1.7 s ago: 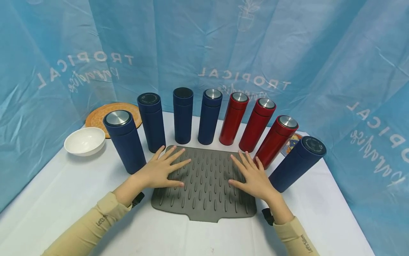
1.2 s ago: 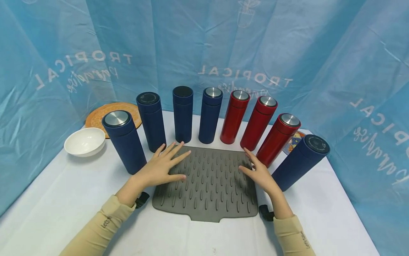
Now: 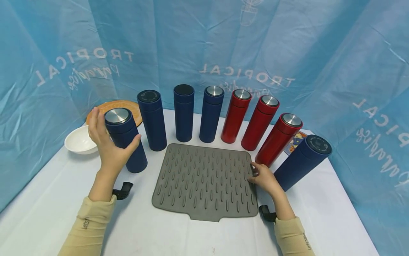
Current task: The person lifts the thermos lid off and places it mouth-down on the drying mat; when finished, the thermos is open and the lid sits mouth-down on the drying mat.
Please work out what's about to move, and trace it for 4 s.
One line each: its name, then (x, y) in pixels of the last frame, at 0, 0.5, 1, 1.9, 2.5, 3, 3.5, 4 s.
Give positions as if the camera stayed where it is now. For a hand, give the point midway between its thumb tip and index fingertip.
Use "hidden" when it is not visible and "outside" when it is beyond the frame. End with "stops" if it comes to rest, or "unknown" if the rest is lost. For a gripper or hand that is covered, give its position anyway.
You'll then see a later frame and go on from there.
navy thermos with steel rim: (130, 148) (128, 148) (128, 148) (158, 143) (170, 147) (174, 152) (177, 155) (179, 159)
navy lid with silver top: (119, 119) (118, 121) (118, 121) (163, 122) (199, 140) (208, 148) (213, 155) (217, 160)
left hand: (121, 124) (118, 127) (125, 133) (160, 132) (186, 143) (191, 149) (195, 155) (198, 159)
right hand: (246, 170) (245, 171) (245, 172) (245, 172) (244, 166) (233, 149) (217, 145) (211, 151)

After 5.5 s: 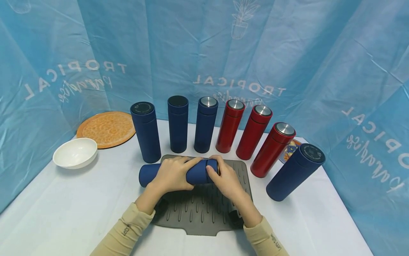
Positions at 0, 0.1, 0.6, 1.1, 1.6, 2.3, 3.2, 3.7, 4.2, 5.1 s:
right hand: (204, 162) (203, 162) (203, 165) (202, 169) (204, 160) (207, 164) (206, 170) (211, 160) (209, 166) (209, 165)

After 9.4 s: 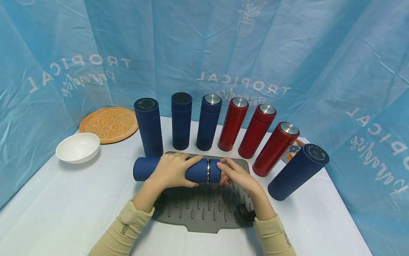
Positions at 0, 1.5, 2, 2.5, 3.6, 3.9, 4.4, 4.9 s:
navy thermos with steel rim: (171, 170) (172, 169) (173, 164) (145, 151) (132, 157) stops
navy lid with silver top: (215, 171) (218, 169) (227, 163) (226, 164) (225, 164) (219, 163) (196, 157) (181, 152)
left hand: (196, 170) (196, 169) (190, 161) (148, 137) (130, 141) stops
right hand: (213, 163) (214, 162) (224, 156) (224, 156) (222, 158) (215, 156) (192, 153) (175, 150)

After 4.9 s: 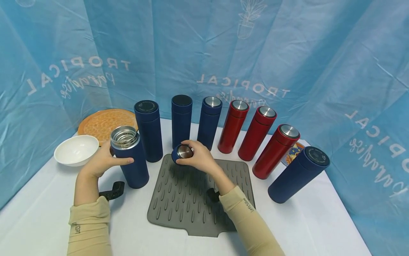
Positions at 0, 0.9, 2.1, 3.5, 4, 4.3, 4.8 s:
navy lid with silver top: (182, 154) (174, 159) (174, 162) stops
left hand: (129, 145) (130, 146) (121, 137) (141, 138) (167, 133) (165, 130) (155, 125)
right hand: (175, 152) (167, 157) (171, 152) (231, 159) stops

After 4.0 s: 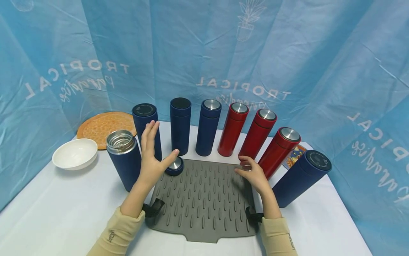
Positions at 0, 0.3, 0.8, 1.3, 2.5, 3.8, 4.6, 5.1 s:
navy thermos with black top: (148, 132) (148, 132) (148, 132) (148, 132) (165, 135) (186, 164) stops
left hand: (165, 137) (163, 133) (153, 128) (144, 126) (163, 128) (200, 166) stops
right hand: (232, 164) (231, 164) (231, 165) (233, 168) (232, 167) (220, 156) (213, 169) (218, 156)

